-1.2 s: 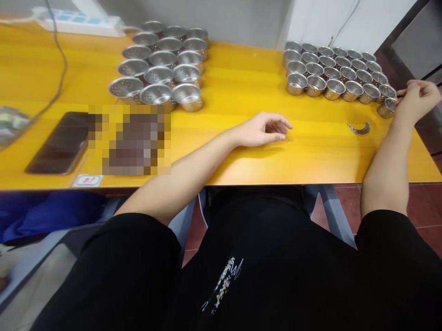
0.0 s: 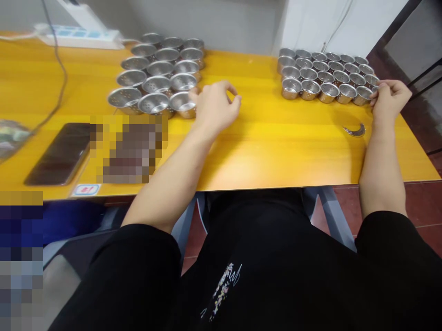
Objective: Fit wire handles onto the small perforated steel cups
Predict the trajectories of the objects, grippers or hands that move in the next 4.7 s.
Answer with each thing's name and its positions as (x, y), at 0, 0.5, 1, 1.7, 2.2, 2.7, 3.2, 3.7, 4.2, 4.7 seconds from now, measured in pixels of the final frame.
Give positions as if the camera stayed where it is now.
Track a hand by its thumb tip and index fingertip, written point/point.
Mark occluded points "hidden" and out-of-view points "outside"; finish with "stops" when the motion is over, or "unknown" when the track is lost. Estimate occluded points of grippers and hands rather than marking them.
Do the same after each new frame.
small perforated steel cup: (184, 104) (185, 104) (262, 118) (263, 121) (262, 120) (261, 120) (264, 121) (261, 122) (256, 116) (259, 120)
thin curved wire handle: hidden hidden hidden hidden (361, 141) (358, 146) (352, 175) (369, 170) (286, 103) (278, 119)
left hand: (242, 99)/(238, 99) (240, 112)/(225, 112) (270, 134)/(275, 128) (267, 117)/(266, 99) (267, 119)/(266, 98) (271, 118)/(267, 97) (271, 120)/(264, 98) (266, 138)/(266, 104) (265, 130)/(264, 101) (268, 138)/(275, 106)
right hand: (380, 87)/(376, 85) (378, 87)/(374, 86) (378, 87)/(371, 84) (374, 123)/(372, 122) (363, 145)/(359, 141) (364, 152)/(359, 147) (355, 183)/(354, 176) (368, 164)/(379, 173) (278, 84)/(290, 99) (271, 99)/(287, 115)

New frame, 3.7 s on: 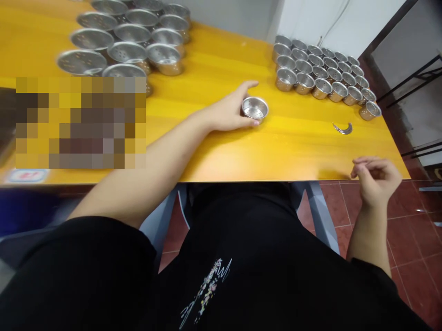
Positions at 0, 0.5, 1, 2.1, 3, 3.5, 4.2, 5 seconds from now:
thin curved wire handle: (354, 168) (280, 95) (270, 110) (267, 110) (266, 111) hidden hidden hidden
left hand: (257, 130)/(259, 94) (256, 122)/(257, 91) (259, 130)/(268, 97) (256, 130)/(270, 99) (258, 132)/(271, 99) (259, 134)/(272, 102) (258, 134)/(272, 105) (261, 132)/(274, 99)
right hand: (353, 162)/(362, 171) (273, 73)/(284, 92) (266, 88)/(280, 108) (265, 100)/(281, 119) (259, 98)/(280, 117) (254, 106)/(279, 119) (253, 110)/(277, 121) (250, 106)/(271, 121)

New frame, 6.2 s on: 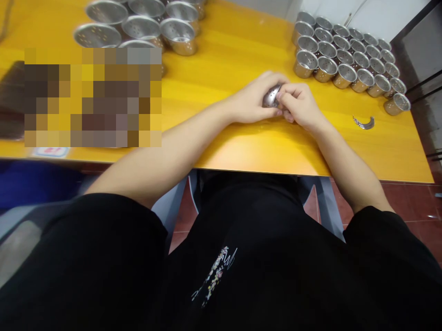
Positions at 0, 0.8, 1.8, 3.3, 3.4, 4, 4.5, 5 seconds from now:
left hand: (275, 115)/(288, 94) (275, 114)/(287, 93) (278, 110)/(285, 92) (279, 113)/(285, 89) (278, 113)/(286, 90) (274, 116)/(292, 81) (279, 110)/(290, 77) (280, 121)/(298, 85)
right hand: (265, 90)/(283, 106) (262, 90)/(282, 103) (261, 90)/(281, 103) (262, 91)/(278, 105) (262, 90)/(278, 105) (272, 86)/(283, 100) (282, 75)/(292, 83) (270, 95)/(288, 90)

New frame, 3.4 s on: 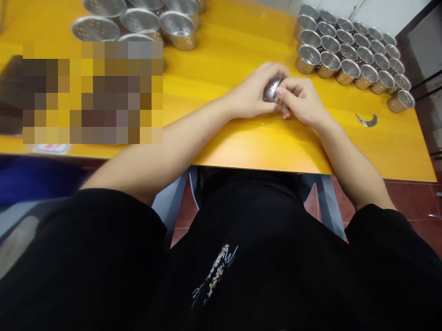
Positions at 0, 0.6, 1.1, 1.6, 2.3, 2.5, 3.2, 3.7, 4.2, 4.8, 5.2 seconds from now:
small perforated steel cup: (273, 89) (274, 91) (278, 85) (280, 96) (278, 88) (276, 87) (274, 81) (281, 92) (282, 87) (276, 80) (276, 77)
thin curved wire handle: hidden (284, 91) (290, 90) (291, 94) (287, 91) (286, 92) (289, 82) (292, 88) (293, 91) (285, 89) (286, 86)
left hand: (280, 110)/(288, 86) (276, 113)/(294, 76) (280, 107)/(293, 72) (282, 118)/(300, 81) (279, 112)/(298, 73) (277, 111)/(295, 70) (279, 105)/(290, 60) (284, 116)/(298, 74) (281, 115)/(301, 70) (280, 106)/(291, 61) (281, 103)/(290, 57)
right hand: (263, 86)/(279, 101) (274, 81)/(285, 96) (284, 69)/(294, 78) (272, 91)/(290, 86) (266, 91)/(278, 97) (265, 96)/(277, 100) (280, 79)/(292, 84) (277, 80)/(293, 82) (274, 91)/(288, 75) (280, 83)/(284, 104) (282, 83)/(287, 93)

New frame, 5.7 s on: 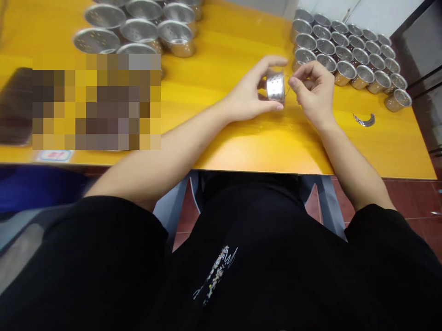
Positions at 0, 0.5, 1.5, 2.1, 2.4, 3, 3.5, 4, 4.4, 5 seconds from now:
small perforated steel cup: (276, 87) (278, 97) (275, 91) (272, 90) (277, 94) (279, 98) (276, 105) (275, 104) (276, 101) (276, 97)
thin curved wire handle: (289, 86) (288, 96) (284, 95) (282, 98) (288, 90) (289, 92) hidden hidden hidden (285, 101)
left hand: (280, 115)/(291, 67) (281, 124)/(294, 78) (277, 115)/(283, 74) (279, 111)/(279, 68) (281, 117)/(286, 70) (282, 122)/(289, 71) (279, 128)/(287, 81) (282, 126)/(287, 81) (281, 124)/(285, 78) (278, 122)/(284, 73)
right hand: (285, 73)/(294, 81) (269, 92)/(290, 89) (281, 87)/(285, 108) (274, 99)/(280, 96) (285, 82)/(288, 84) (284, 88)/(287, 86) (269, 105)/(285, 95) (270, 106)/(286, 93) (276, 101)/(280, 99) (274, 109)/(282, 114)

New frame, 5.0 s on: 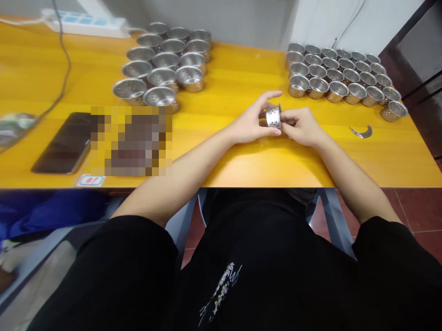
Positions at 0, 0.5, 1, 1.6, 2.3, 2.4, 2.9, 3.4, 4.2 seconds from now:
small perforated steel cup: (274, 118) (272, 116) (272, 116) (271, 116) (271, 117) (271, 117) (271, 115) (269, 112) (384, 69)
left hand: (277, 140)/(281, 96) (277, 136)/(279, 97) (277, 138)/(280, 100) (278, 138)/(280, 101) (280, 140)/(283, 104) (280, 140)/(282, 103) (281, 139)/(281, 103) (281, 132)/(277, 100) (276, 129)/(276, 98)
right hand: (274, 128)/(281, 132) (273, 125)/(279, 119) (276, 112)/(284, 110) (275, 120)/(283, 115) (269, 129)/(275, 126) (270, 129)/(276, 126) (273, 120)/(278, 118) (269, 126)/(277, 122) (349, 63)/(375, 80)

